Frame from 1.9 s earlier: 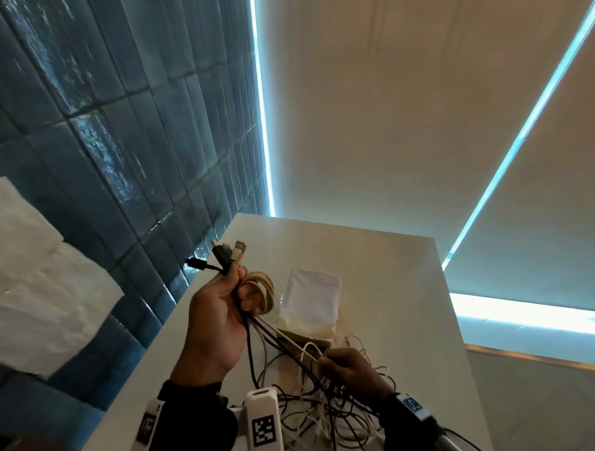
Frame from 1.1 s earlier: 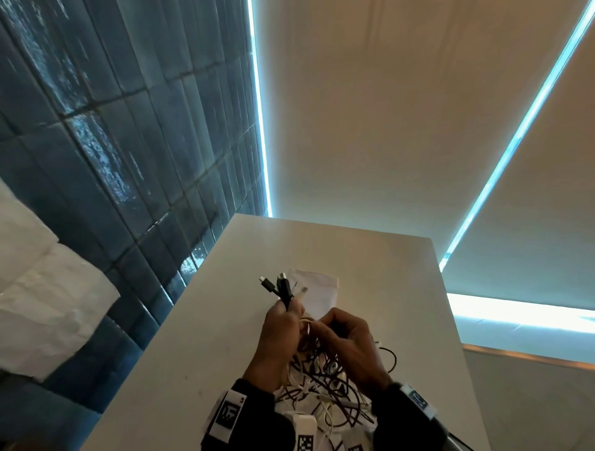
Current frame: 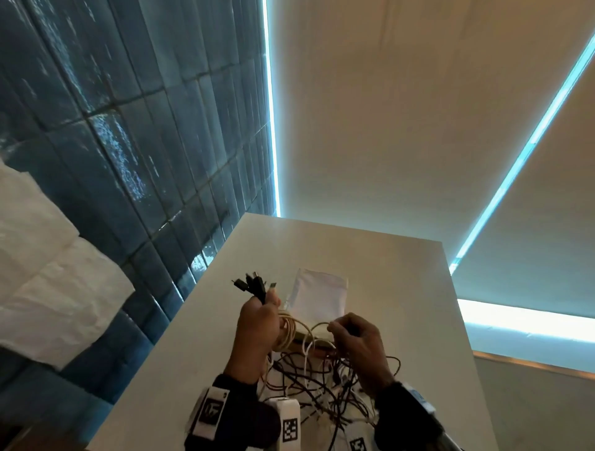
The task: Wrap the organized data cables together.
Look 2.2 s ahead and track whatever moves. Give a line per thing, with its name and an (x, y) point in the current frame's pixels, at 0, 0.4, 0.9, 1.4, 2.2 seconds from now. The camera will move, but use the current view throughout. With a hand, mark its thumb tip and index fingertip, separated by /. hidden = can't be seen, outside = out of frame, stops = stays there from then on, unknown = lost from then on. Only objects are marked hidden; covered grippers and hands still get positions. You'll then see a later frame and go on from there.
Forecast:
bundle of black and white data cables: (282, 333) (290, 331) (288, 326) (270, 310) (288, 325)
left hand: (271, 287)/(283, 304) (281, 293)/(289, 314) (278, 287)/(281, 306) (254, 261)/(270, 271) (269, 279)/(280, 301)
right hand: (330, 326)/(330, 336) (299, 340)/(296, 340) (307, 349)/(312, 360) (323, 358)/(325, 377) (293, 340)/(292, 356)

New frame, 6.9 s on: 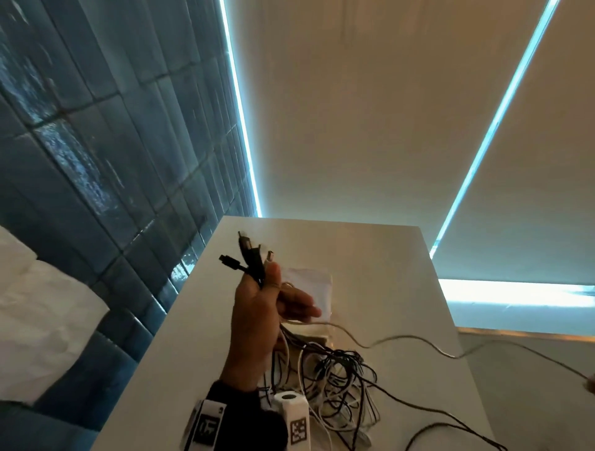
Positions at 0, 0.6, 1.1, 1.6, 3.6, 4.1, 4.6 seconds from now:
bundle of black and white data cables: hidden (315, 325) (328, 332) (301, 325) hidden hidden (262, 355)

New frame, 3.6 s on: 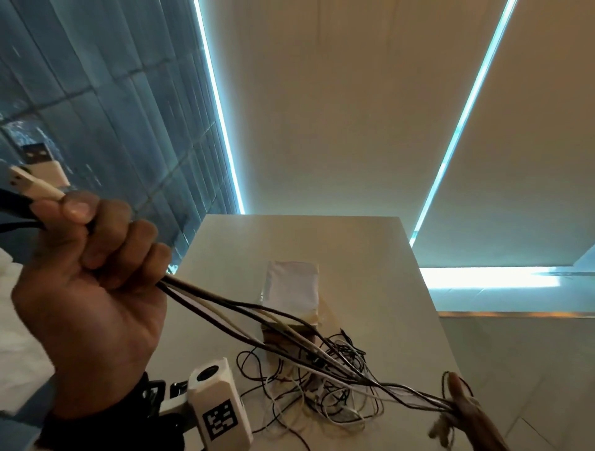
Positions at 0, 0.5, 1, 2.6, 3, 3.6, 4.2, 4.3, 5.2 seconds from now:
bundle of black and white data cables: hidden hidden (263, 323) (354, 350) (283, 322) (290, 324) (291, 328) (292, 331) (304, 314)
thin white data cable: hidden hidden (383, 297) (383, 297) (383, 297) (383, 297) (380, 294) (381, 289) (314, 272)

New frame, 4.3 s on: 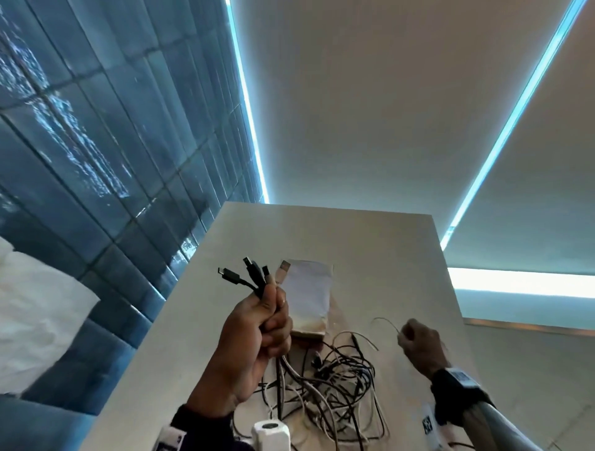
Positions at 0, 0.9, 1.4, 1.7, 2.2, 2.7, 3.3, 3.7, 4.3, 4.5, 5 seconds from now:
bundle of black and white data cables: (282, 358) (295, 342) (252, 333) (250, 332) (248, 334) (239, 335) (219, 345) (237, 333) (234, 339) (227, 342) (233, 335)
thin white data cable: (390, 325) (304, 302) (273, 332) (272, 335) (289, 282) (272, 331) (262, 354) (276, 287) (264, 336) (260, 347) (271, 276)
left hand: (273, 283)/(278, 305) (298, 281)/(313, 290) (235, 257)/(267, 280) (239, 259)/(255, 285) (238, 264)/(252, 288) (219, 254)/(232, 280) (208, 261)/(219, 294) (234, 270)/(246, 296) (221, 253)/(234, 288) (221, 261)/(230, 297) (228, 258)/(234, 285)
right hand: (400, 336)/(405, 340) (302, 301)/(309, 312) (298, 319)/(303, 340) (306, 324)/(312, 343) (320, 278)/(318, 297) (304, 322)/(309, 339) (309, 337)/(313, 353) (306, 284)/(310, 291) (298, 325)/(301, 340) (300, 333)/(300, 349) (302, 277)/(298, 286)

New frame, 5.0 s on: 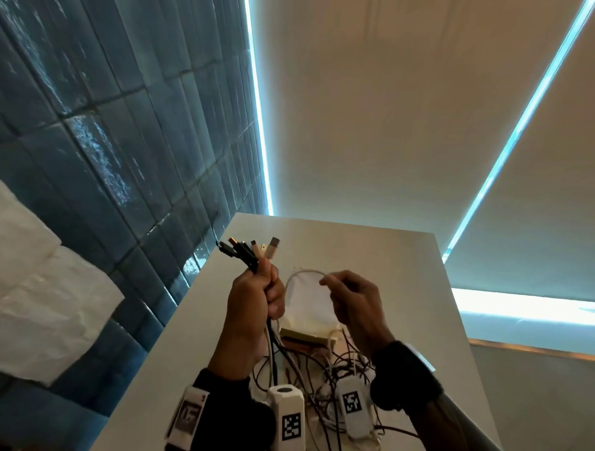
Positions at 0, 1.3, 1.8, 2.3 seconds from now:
bundle of black and white data cables: (271, 325) (266, 331) (285, 322) (283, 331)
thin white data cable: (311, 272) (304, 327) (307, 291) (306, 323)
left hand: (266, 257)/(273, 280) (271, 261)/(274, 289) (278, 263)/(296, 283) (279, 265)/(289, 292)
right hand: (326, 279)/(322, 288) (322, 327)/(320, 341) (324, 300)/(315, 311) (308, 323)/(309, 339)

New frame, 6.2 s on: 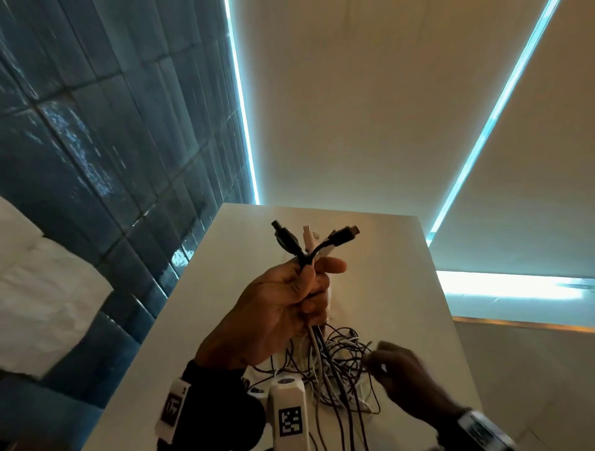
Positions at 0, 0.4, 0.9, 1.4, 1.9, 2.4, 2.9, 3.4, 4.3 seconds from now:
bundle of black and white data cables: hidden (297, 324) (298, 312) (319, 305) (308, 301) (303, 301) (292, 293) (274, 310) (282, 303)
thin black data cable: (349, 355) (343, 342) (340, 303) (341, 309) (343, 324) (318, 298) (316, 311) (304, 318) (307, 304)

